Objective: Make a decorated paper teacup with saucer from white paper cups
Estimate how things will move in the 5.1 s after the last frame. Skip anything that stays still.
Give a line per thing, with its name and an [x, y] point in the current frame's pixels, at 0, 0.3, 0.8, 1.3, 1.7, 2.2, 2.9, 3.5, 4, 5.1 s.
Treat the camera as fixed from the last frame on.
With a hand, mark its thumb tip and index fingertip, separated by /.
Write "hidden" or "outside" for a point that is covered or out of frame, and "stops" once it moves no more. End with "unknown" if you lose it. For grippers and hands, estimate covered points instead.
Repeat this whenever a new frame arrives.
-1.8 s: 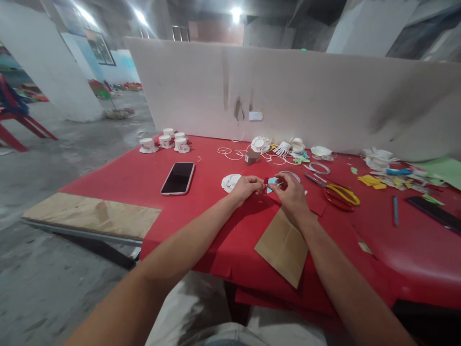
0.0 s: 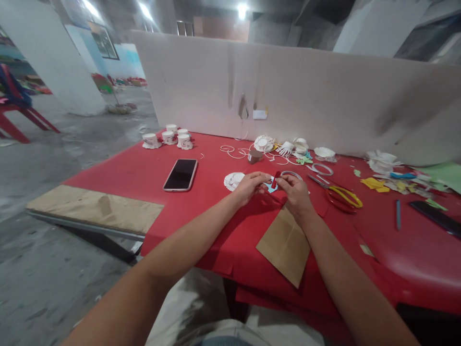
left hand: [270, 178]/[270, 179] [272, 181]/[270, 182] [274, 183]/[272, 182] [273, 184]/[270, 183] [270, 182]/[267, 183] [268, 183]/[268, 184] [267, 187]/[270, 187] stops
right hand: [277, 179]/[276, 181] [276, 180]/[275, 182] [276, 180]/[275, 182] [275, 181]/[274, 185] [273, 181]/[273, 183] [272, 183]/[272, 187] [272, 185]/[275, 188] stops

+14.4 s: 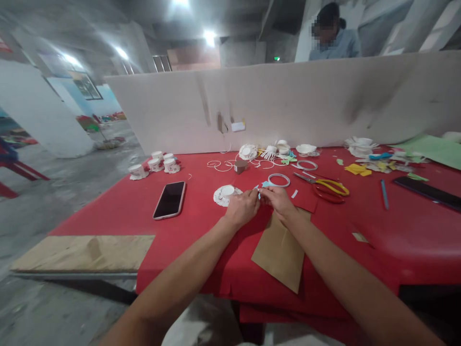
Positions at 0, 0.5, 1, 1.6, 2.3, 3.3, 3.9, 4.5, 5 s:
white tape backing strip: hidden hidden hidden hidden hidden [255, 192] [296, 174] [294, 192] [294, 192]
left hand: [256, 199]/[257, 194] [258, 199]/[259, 193] [256, 198]/[258, 192] [254, 197]/[256, 192] [255, 198]/[256, 195] [258, 196]/[259, 188] [251, 189]/[251, 187] [250, 189]/[249, 187] [254, 191]/[252, 186]
right hand: [257, 189]/[261, 194] [258, 189]/[261, 194] [258, 191]/[259, 194] [257, 192]/[258, 195] [257, 194]/[258, 195] [260, 190]/[261, 190] [297, 176]/[295, 172] [266, 184]/[262, 183] [254, 190]/[257, 194]

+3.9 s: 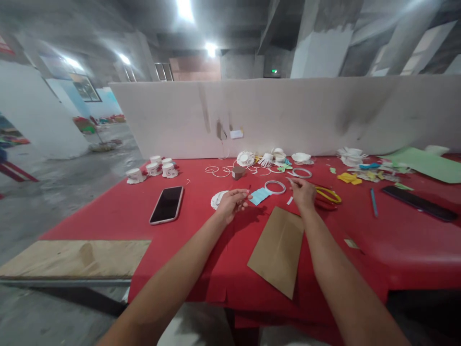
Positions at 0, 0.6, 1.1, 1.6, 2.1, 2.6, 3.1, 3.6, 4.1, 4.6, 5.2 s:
small red paper strip: [250, 195] [248, 197] [252, 196] [251, 193] [247, 196] [250, 197] [248, 199] [249, 197] [262, 190] [254, 201] [253, 204]
white paper teacup with saucer: [219, 200] [219, 200] [219, 200] [219, 200] [219, 200] [226, 201] [228, 201] [221, 196] [246, 185] [247, 202] [246, 207]
white tape backing strip: [291, 181] [289, 199] stops
left hand: [248, 195]/[248, 192] [248, 195]/[246, 193] [251, 197]/[249, 192] [247, 192]/[247, 191] [247, 197]/[243, 192] [228, 191]/[227, 187] [228, 202]/[227, 194] [219, 196]/[217, 189] [245, 195]/[243, 180] [248, 205]/[245, 195] [247, 209]/[246, 197]
right hand: [293, 183]/[290, 179] [263, 191]/[259, 189] [251, 196]/[254, 199] [253, 195]/[255, 197] [249, 198]/[251, 200] [250, 201]/[253, 203] [249, 204]/[252, 208] [250, 201]/[252, 205] [262, 188]/[263, 193] [255, 206]/[257, 212] [254, 211]/[254, 211]

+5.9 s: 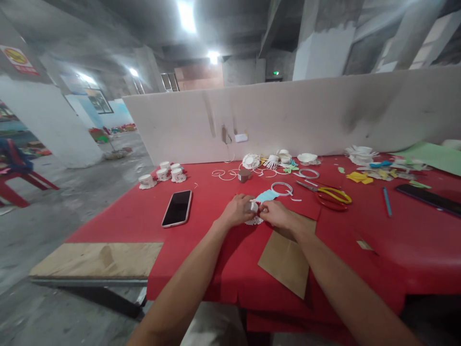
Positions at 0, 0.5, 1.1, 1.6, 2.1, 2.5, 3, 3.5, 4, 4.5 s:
right hand: [263, 215]/[261, 217] [259, 216]/[257, 194] [259, 214]/[256, 197] [258, 214]/[255, 202] [259, 216]/[255, 213] [257, 216]/[255, 213] [260, 215]/[255, 212] [259, 213]/[254, 210] [257, 210]/[259, 215] [260, 206]/[258, 204]

